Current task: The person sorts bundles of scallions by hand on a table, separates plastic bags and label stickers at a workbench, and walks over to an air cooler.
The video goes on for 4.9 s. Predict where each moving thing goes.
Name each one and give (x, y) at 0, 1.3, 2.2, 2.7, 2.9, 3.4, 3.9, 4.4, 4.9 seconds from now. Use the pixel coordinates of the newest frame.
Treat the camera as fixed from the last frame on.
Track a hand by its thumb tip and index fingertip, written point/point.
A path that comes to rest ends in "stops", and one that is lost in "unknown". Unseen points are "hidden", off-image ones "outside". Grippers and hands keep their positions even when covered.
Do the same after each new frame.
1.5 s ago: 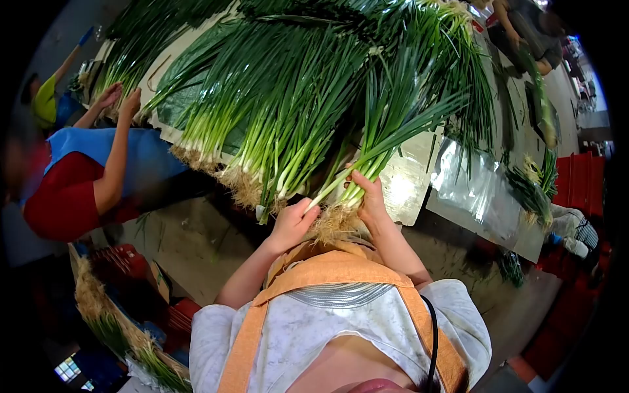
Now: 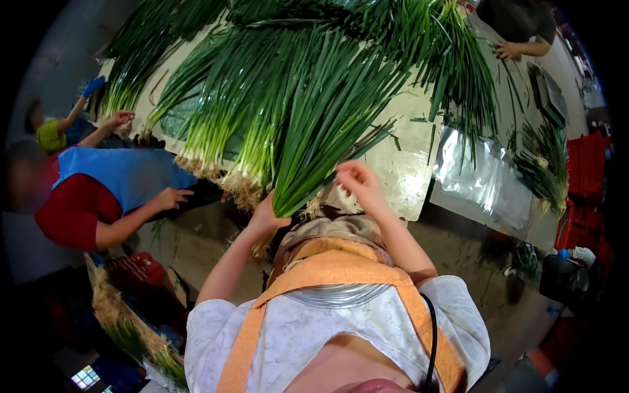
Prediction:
large bunch of scallions: (316, 138) (317, 148) (319, 147) (314, 148) (309, 147) (306, 145) stops
left hand: (289, 219)/(285, 191) (286, 238)/(288, 217) (287, 243)/(291, 220) (283, 242)/(286, 221) (278, 242)/(280, 222) (279, 241)/(280, 223) (281, 242)/(283, 221) stops
right hand: (340, 176)/(339, 170) (414, 128)/(408, 120) (401, 118)/(399, 120) (428, 123)/(432, 116) (425, 137)/(427, 127) (380, 154)/(386, 143) (346, 151)/(351, 132) (340, 155)/(337, 150) (348, 150)/(344, 150)

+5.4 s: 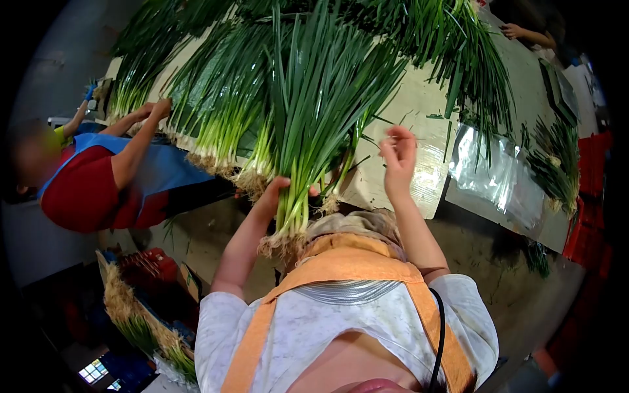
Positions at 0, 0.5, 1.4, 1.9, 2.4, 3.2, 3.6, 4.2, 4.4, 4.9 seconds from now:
large bunch of scallions: (313, 123) (323, 120) (325, 121) (328, 120) (325, 121) (310, 123) (346, 121) (383, 138) (391, 137) (427, 122)
long scallion leaf: hidden hidden hidden hidden hidden (390, 187) (413, 132) stops
left hand: (287, 179)/(310, 186) (295, 159)/(327, 164) (320, 178)/(330, 168) (332, 179)/(331, 169) (325, 180)/(328, 171) (309, 176)/(307, 167) (328, 196)/(329, 172) (336, 221)/(320, 176) (330, 232)/(318, 187) (365, 207)/(359, 170)
right hand: (386, 142)/(393, 129) (330, 160)/(334, 150) (326, 159)/(333, 161) (326, 165)/(332, 168) (324, 164)/(332, 172) (383, 187)/(382, 188) (340, 180)/(347, 156) (346, 179)/(347, 160) (362, 173)/(362, 146) (403, 166)/(386, 146)

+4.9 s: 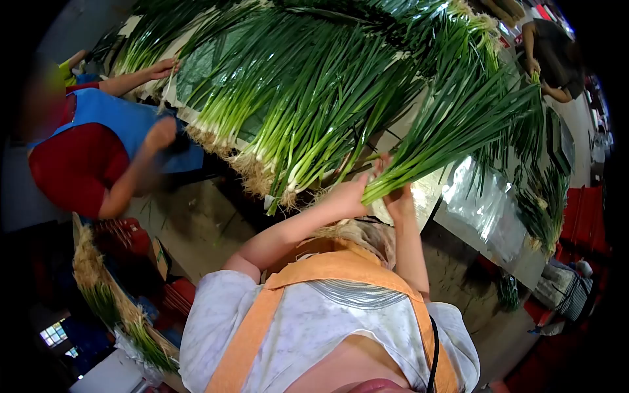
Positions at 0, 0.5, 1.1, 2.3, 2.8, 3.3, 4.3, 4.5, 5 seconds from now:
large bunch of scallions: (437, 142) (442, 152) (485, 160) (479, 161) (482, 162) (483, 162) (468, 157) (467, 151) (435, 134)
long scallion leaf: (422, 149) (422, 149) (422, 149) (422, 149) (422, 149) (428, 167) hidden hidden hidden
left hand: (363, 212)/(362, 175) (317, 149)/(308, 140) (379, 163)/(393, 149) (369, 139)/(368, 139) (408, 141)/(410, 131) (396, 181)/(408, 174) (241, 195)/(240, 194) (228, 174)/(226, 172) (272, 152)/(259, 137)
right hand: (408, 178)/(393, 157) (393, 186)/(401, 175) (436, 198)/(446, 193) (432, 199)/(436, 197) (432, 198)/(435, 196) (433, 198)/(436, 196) (432, 196)/(435, 197) (428, 197)/(435, 195) (407, 183)/(424, 177)

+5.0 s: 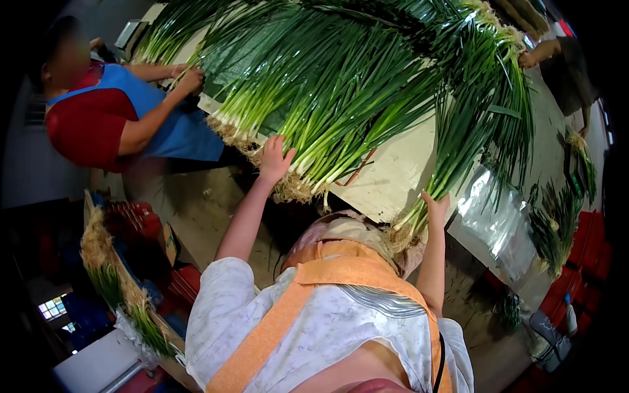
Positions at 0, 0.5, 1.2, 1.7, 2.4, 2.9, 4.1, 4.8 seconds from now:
few scallion stalks: hidden (324, 99) (310, 83) (348, 110) (334, 113) (338, 113) (376, 124) (370, 132)
left hand: (292, 150)/(280, 134) (310, 145)/(288, 132) (296, 128)/(283, 113) (328, 169)/(332, 142) (300, 140)/(294, 122) (314, 143)/(309, 140) (348, 198)/(345, 187) (354, 194)/(349, 185)
right hand: (424, 193)/(442, 188) (432, 183)/(455, 177) (417, 181)/(431, 169) (392, 184)/(405, 168) (398, 194)/(404, 183) (386, 186)/(388, 177) (362, 172)/(356, 165) (374, 149)/(371, 161)

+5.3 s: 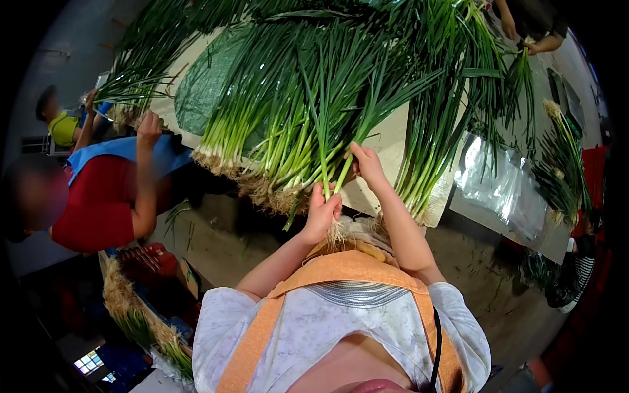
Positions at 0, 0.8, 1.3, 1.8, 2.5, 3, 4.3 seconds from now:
few scallion stalks: (344, 133) (337, 132) (324, 114) (325, 112) (333, 128) (333, 129) hidden
left hand: (339, 195)/(333, 189) (331, 186)/(327, 183) (295, 162)/(294, 170) (313, 174)/(306, 167) (324, 184)/(321, 178) (329, 187)/(326, 182) (340, 189)/(339, 177)
right hand: (353, 142)/(349, 161) (346, 144)/(356, 155) (345, 178)/(352, 186) (326, 188)/(331, 202) (341, 151)/(342, 158) (342, 152)/(346, 163) (421, 178)/(443, 167)

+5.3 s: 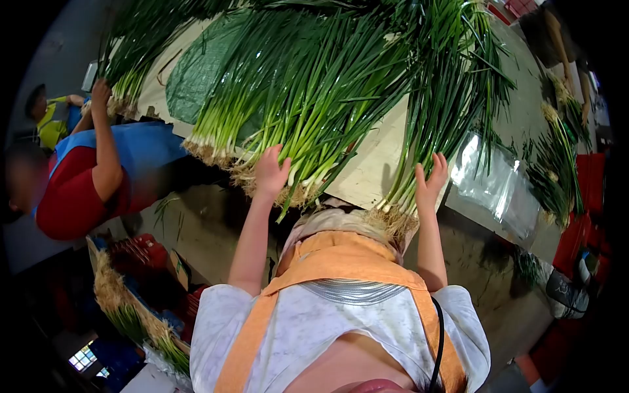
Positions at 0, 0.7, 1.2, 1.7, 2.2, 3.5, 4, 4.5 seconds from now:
few scallion stalks: hidden hidden (300, 97) (290, 85) (326, 120) (334, 121) (350, 117) (354, 118)
left hand: (286, 158)/(280, 146) (294, 158)/(286, 152) (292, 138)/(286, 138) (278, 131)/(279, 134) (318, 180)/(320, 169) (315, 183)/(315, 186) (319, 180)/(317, 182) (328, 184)/(326, 190)
right hand: (419, 166)/(436, 154) (320, 183)/(309, 161) (311, 230)/(302, 215) (325, 182)/(325, 175) (324, 168)/(322, 163) (332, 174)/(330, 166) (349, 161)/(347, 154) (337, 150)/(342, 152)

